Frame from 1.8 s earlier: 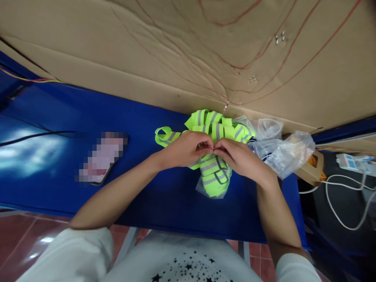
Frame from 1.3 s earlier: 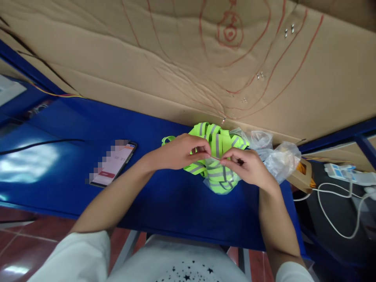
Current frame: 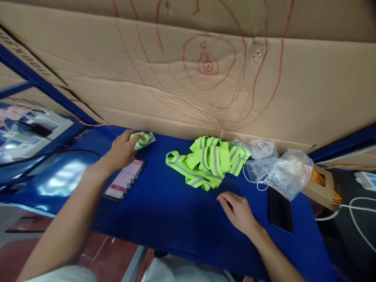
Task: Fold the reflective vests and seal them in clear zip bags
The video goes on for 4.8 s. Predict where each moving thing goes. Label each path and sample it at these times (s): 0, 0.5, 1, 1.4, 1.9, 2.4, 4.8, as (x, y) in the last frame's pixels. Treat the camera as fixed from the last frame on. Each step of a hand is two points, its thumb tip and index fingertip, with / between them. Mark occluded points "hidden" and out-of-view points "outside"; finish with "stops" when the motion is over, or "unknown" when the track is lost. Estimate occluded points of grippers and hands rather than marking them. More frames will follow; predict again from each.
neon reflective strap vest with black buckle: (210, 163) (209, 166) (189, 160) (204, 163) (209, 171) (218, 176) hidden
loose neon reflective strap vests: (219, 154) (219, 154) (202, 146) (211, 144) (214, 155) stops
left hand: (144, 147)/(146, 141) (215, 164)/(220, 148) (193, 132)/(202, 132) (204, 135)/(207, 134) (215, 175)/(222, 173) (219, 176)/(222, 170) unknown
right hand: (221, 199)/(218, 203) (226, 194)/(223, 196) (219, 174)/(223, 153) (212, 155)/(216, 145) (220, 173)/(220, 162) (223, 191)/(226, 179) unknown

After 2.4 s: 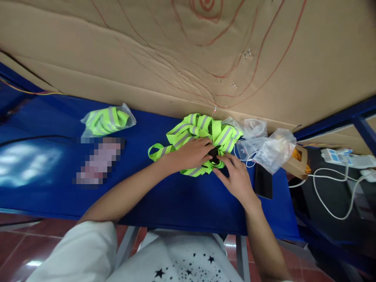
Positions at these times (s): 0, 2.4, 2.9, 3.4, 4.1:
neon reflective strap vest with black buckle: (210, 155) hidden hidden (189, 167) (194, 167)

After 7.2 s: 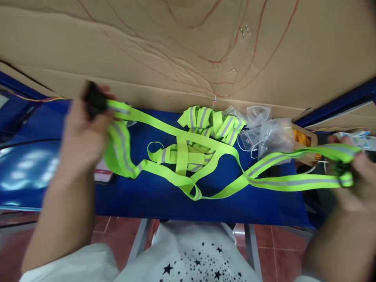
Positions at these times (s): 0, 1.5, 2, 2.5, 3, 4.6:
neon reflective strap vest with black buckle: (209, 168) (209, 164) (210, 157) (206, 149) (206, 143) (203, 142)
left hand: (117, 111)/(106, 89) (201, 156)/(210, 137) (201, 141)/(212, 120) (191, 135)/(208, 110) (201, 129)/(201, 81) (219, 134)/(216, 118)

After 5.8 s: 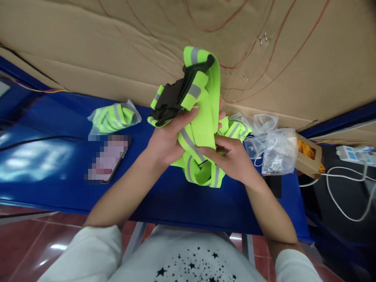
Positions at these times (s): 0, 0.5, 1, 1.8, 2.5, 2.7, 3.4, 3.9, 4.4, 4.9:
neon reflective strap vest with black buckle: (197, 118) (193, 113) (204, 144) (209, 144) (217, 149) (212, 153) (219, 163) (217, 161) (211, 161) (219, 155)
right hand: (199, 151)/(203, 152) (207, 154)/(211, 141) (207, 141)/(210, 138) (233, 130)/(226, 128) (231, 129)/(213, 127) (225, 137)/(214, 118) (232, 162)/(232, 150) unknown

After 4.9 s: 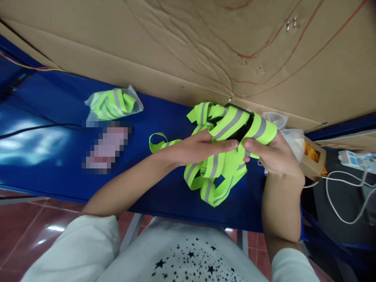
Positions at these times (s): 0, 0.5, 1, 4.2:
neon reflective strap vest with black buckle: (228, 153) (236, 156) (234, 151) (324, 147)
left hand: (247, 150)/(249, 152) (243, 193)/(255, 172) (244, 171)/(241, 162) (231, 166)/(247, 123)
right hand: (241, 146)/(238, 141) (254, 155)/(239, 138) (266, 169)/(259, 119) (336, 147)/(315, 138)

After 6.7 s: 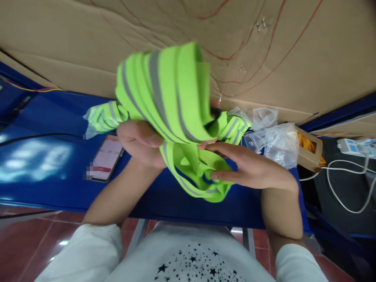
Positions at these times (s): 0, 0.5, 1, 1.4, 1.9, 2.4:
neon reflective strap vest with black buckle: (173, 110) (119, 72) (103, 74) (127, 80) (125, 87) (197, 119)
right hand: (213, 174)/(202, 149) (190, 173)/(193, 144) (228, 144)/(228, 144) (232, 156)/(240, 149) (214, 172)/(211, 172) unknown

